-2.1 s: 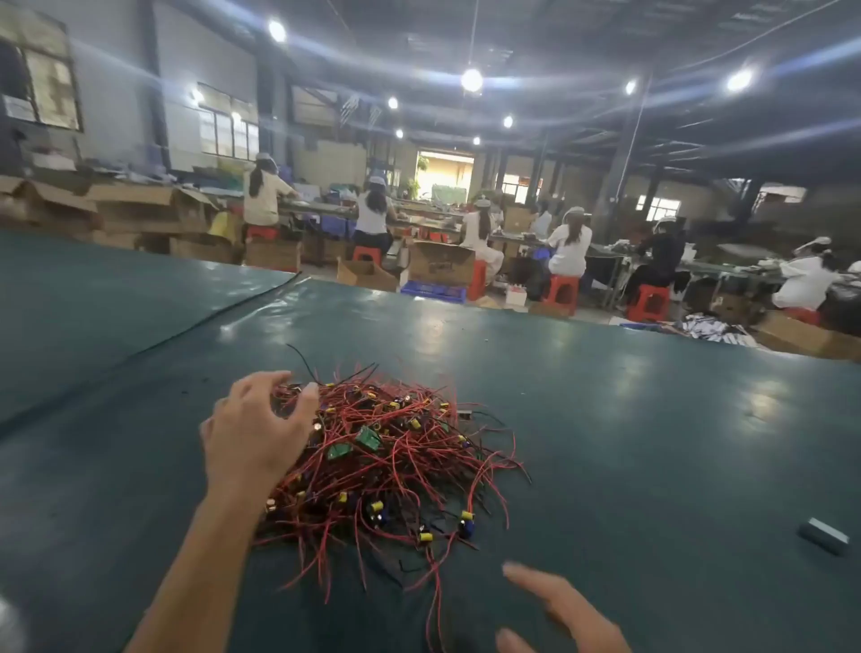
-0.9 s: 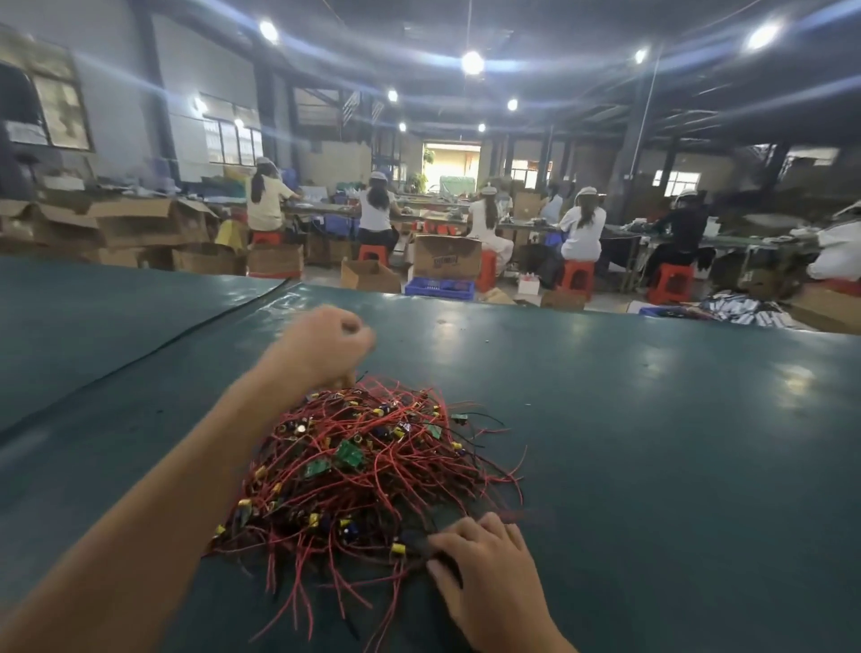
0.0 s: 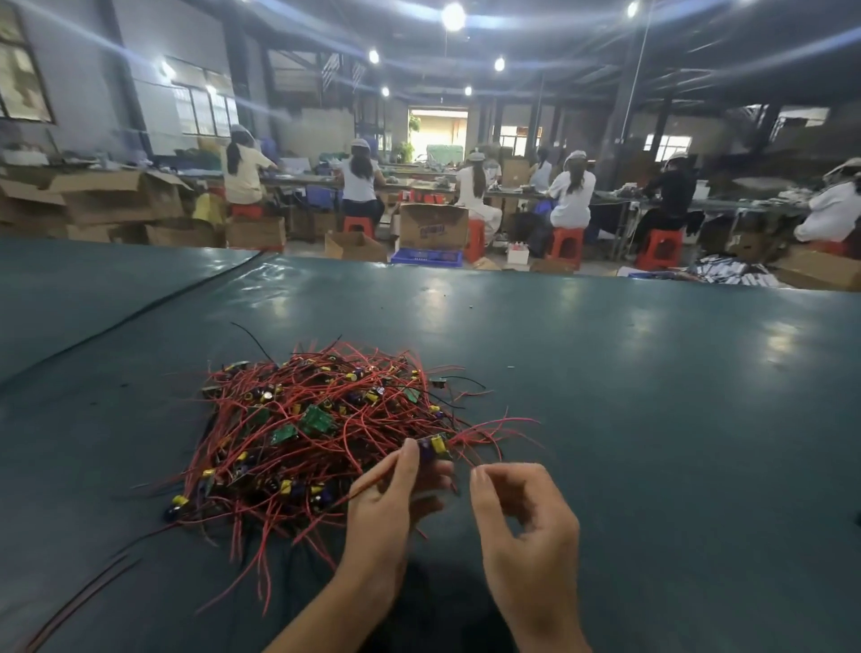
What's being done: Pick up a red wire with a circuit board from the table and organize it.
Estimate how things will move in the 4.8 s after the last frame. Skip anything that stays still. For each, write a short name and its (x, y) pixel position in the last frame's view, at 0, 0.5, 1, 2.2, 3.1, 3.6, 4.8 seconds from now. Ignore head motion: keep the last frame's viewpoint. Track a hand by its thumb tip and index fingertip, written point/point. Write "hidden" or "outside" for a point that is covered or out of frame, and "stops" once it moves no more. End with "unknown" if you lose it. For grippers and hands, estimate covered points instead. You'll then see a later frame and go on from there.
small circuit board with red and black wires: (433, 447) (461, 473) (461, 476) (461, 472) (495, 426) (549, 453) (478, 459)
left hand: (419, 445)/(441, 450) (459, 464)/(469, 472) (470, 477)/(476, 484) (475, 474)/(477, 488) (506, 434)/(507, 450) (514, 487)/(521, 470) (495, 460)/(493, 472)
right hand: (469, 472)/(468, 469) (463, 475)/(454, 477) (466, 472)/(465, 473) (580, 448)/(572, 452) (551, 434)/(514, 440) (557, 436)/(532, 443) (488, 461)/(480, 462)

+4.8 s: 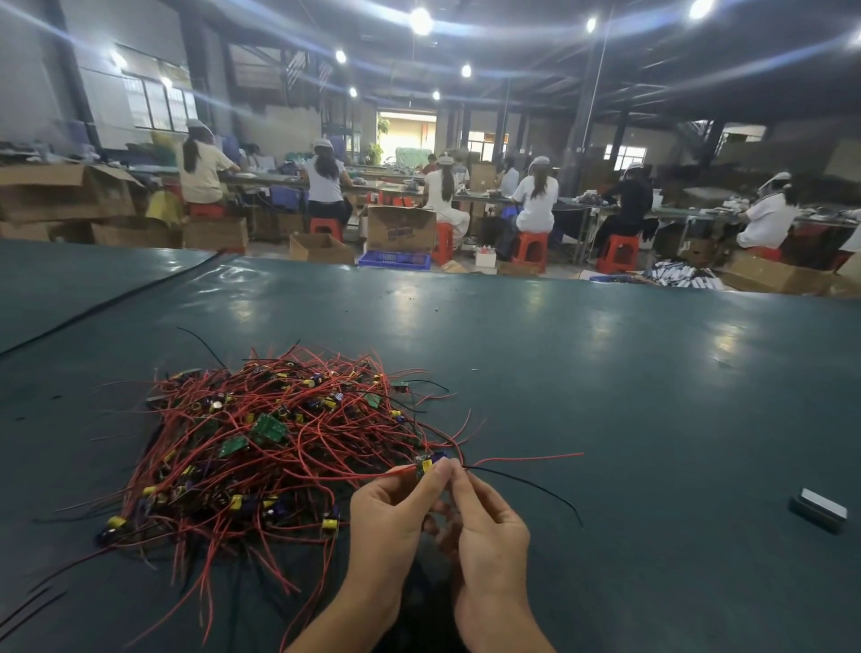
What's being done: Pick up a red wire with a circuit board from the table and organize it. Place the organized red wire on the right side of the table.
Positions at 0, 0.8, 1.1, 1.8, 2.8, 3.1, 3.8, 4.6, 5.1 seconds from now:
small circuit board with red and black wires: (433, 464) (433, 468) (441, 468) (457, 469) (443, 467) (446, 469) (453, 471) (541, 432) (617, 454)
left hand: (450, 465)/(450, 476) (449, 472)/(455, 488) (460, 467)/(461, 490) (476, 473)/(477, 491) (466, 471)/(467, 489) (467, 474)/(469, 485) (469, 477)/(469, 492) (561, 442)/(544, 430) (485, 510)/(492, 480)
right hand: (443, 465)/(436, 467) (444, 468)/(439, 471) (456, 464)/(454, 474) (555, 445)/(554, 454) (458, 459)/(447, 472) (474, 465)/(466, 476) (547, 456)/(542, 457) (538, 421)/(533, 422) (613, 441)/(614, 455)

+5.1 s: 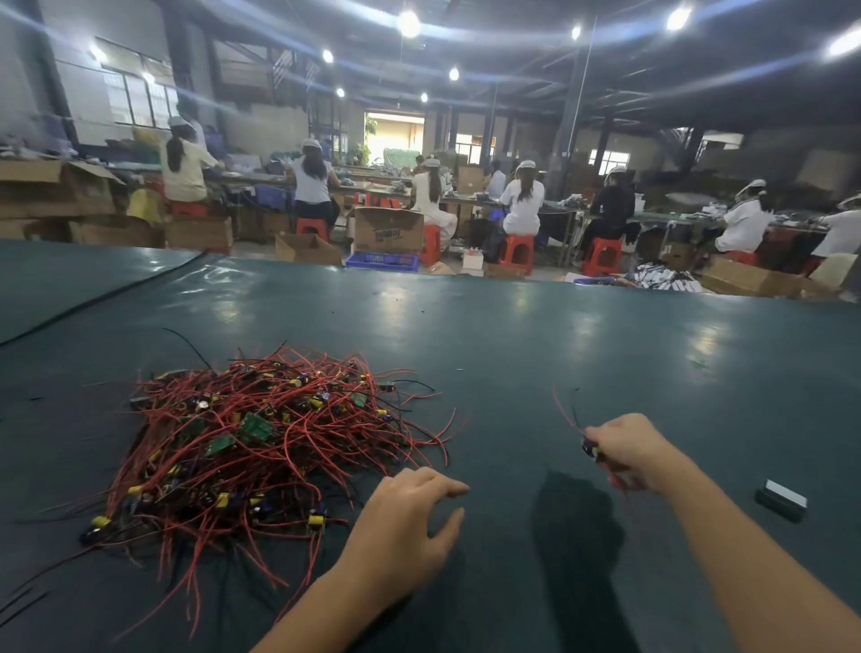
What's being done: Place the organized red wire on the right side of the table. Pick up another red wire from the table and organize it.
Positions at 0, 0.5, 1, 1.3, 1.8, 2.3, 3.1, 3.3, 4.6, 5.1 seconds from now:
small circuit board with red and black wires: (592, 448) (569, 439) (596, 476) stops
small circuit board with red and black wires: (256, 427) (256, 427) (261, 441) (253, 429) (398, 375) (436, 473) (430, 466) (433, 469) (411, 468) (408, 465)
left hand: (466, 503)/(473, 474) (440, 495)/(450, 486) (256, 447)/(279, 418) (267, 426)/(266, 375) (409, 382)/(414, 343) (421, 483)/(444, 457) (424, 457)/(435, 474) (430, 460)/(435, 475) (429, 460)/(428, 489) (421, 459)/(421, 480)
right hand: (589, 436)/(590, 451) (564, 424)/(567, 419) (449, 469)/(449, 453) (451, 473)/(452, 457) (449, 445)/(432, 458) (442, 461)/(431, 458) (437, 464)/(431, 461) (441, 457)/(432, 457) (438, 462)/(440, 471) (492, 455)/(501, 464)

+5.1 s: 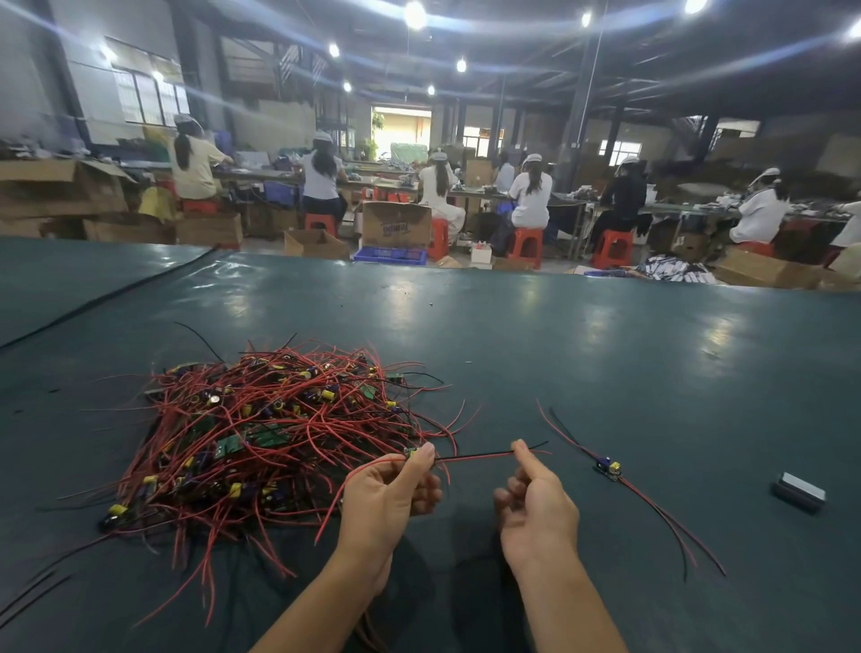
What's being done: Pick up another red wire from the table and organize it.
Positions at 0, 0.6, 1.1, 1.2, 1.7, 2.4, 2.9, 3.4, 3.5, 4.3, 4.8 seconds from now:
small circuit board with red and black wires: (418, 455) (425, 460) (418, 453) (419, 454) (427, 457) (423, 452) (403, 405) (460, 417) (468, 440) (478, 447) (444, 450)
left hand: (431, 449)/(431, 470) (442, 454)/(438, 476) (435, 445)/(438, 472) (437, 446)/(440, 472) (443, 454)/(444, 479) (436, 448)/(431, 469) (417, 392)/(430, 394) (478, 423)/(463, 443) (483, 456)/(465, 474) (488, 457)/(487, 467) (446, 444)/(456, 469)
right hand: (503, 446)/(512, 455) (534, 448)/(532, 455) (426, 450)/(415, 460) (428, 450)/(420, 459) (452, 448)/(446, 466) (525, 440)/(531, 451) (507, 434)/(509, 450) (490, 422)/(465, 433) (480, 426)/(460, 444) (486, 438)/(479, 450) (456, 457)/(455, 445)

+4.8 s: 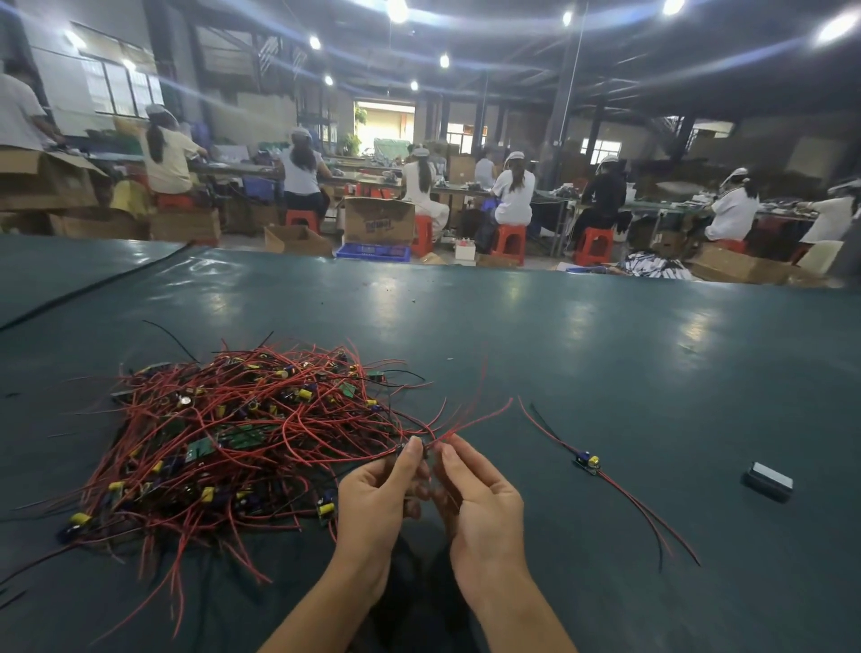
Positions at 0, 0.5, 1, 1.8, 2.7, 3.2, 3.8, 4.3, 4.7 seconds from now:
small circuit board with red and black wires: (422, 448) (422, 453) (424, 459) (433, 465) (428, 460) (430, 458) (422, 454) (433, 441) (554, 391)
left hand: (424, 442)/(435, 467) (431, 449)/(440, 470) (433, 454)/(439, 477) (443, 461)/(447, 479) (443, 455)/(453, 470) (447, 459)/(454, 484) (434, 453)/(444, 479) (446, 452)/(437, 430) (457, 508)/(462, 465)
right hand: (434, 455)/(434, 443) (427, 452)/(425, 451) (478, 442)/(478, 454) (536, 443)/(533, 445) (434, 452)/(429, 461) (514, 434)/(528, 454) (536, 424)/(521, 435) (441, 431)/(421, 437) (553, 372)/(543, 390)

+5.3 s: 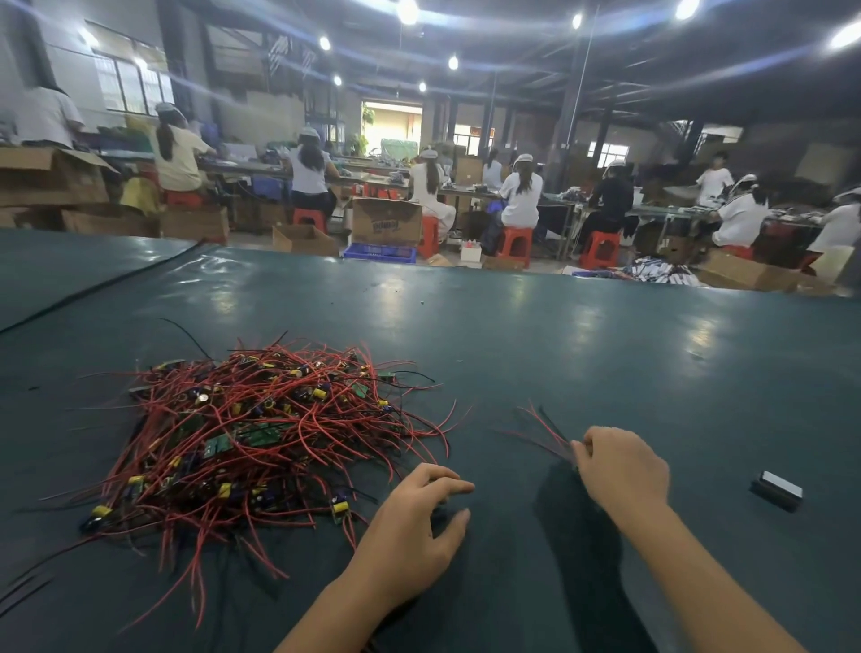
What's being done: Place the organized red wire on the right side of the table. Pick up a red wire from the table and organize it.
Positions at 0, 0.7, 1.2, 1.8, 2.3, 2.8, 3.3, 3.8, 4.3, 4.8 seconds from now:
small circuit board with red and black wires: (316, 393) (316, 396) (316, 397) (361, 367) (441, 427) (427, 458) (441, 457) (436, 458) (440, 468) (441, 469)
left hand: (471, 508)/(478, 480) (310, 378)/(319, 360) (335, 376)/(316, 416) (360, 370)/(349, 369) (434, 434)/(437, 433) (430, 461)/(436, 476) (450, 473)/(456, 471) (438, 452)/(450, 464) (446, 465)/(450, 479) (447, 465)/(449, 477)
right hand: (580, 434)/(592, 452) (458, 466)/(454, 454) (450, 470)/(445, 457) (449, 469)/(444, 459) (465, 437)/(438, 441) (429, 449)/(418, 462) (450, 440)/(427, 453) (439, 444)/(416, 451) (447, 447)/(436, 464) (451, 448)/(445, 466)

